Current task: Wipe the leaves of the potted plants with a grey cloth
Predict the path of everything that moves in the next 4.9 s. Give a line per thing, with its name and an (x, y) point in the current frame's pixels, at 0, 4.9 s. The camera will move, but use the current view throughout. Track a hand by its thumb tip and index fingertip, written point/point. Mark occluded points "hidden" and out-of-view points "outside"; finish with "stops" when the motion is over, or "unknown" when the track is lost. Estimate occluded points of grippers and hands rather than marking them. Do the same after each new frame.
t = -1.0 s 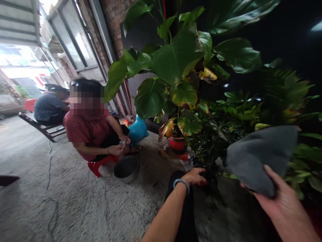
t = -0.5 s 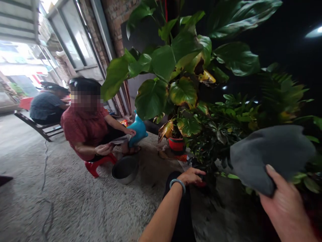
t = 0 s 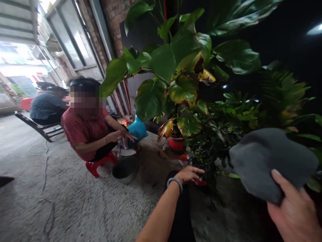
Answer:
grey cloth: (271, 162) (236, 168)
right hand: (263, 173)/(268, 167) (236, 176)/(241, 178)

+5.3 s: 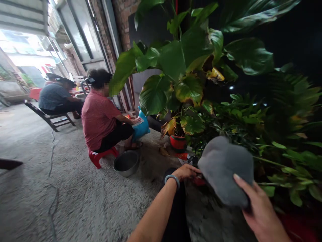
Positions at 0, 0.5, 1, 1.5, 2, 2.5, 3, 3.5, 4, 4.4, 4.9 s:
grey cloth: (226, 170) (216, 172) (213, 181) (210, 189) (199, 172) (189, 136) (194, 135) (194, 143) (197, 148) (211, 182) (222, 177)
right hand: (230, 177)/(233, 175) (219, 179)/(221, 175) unknown

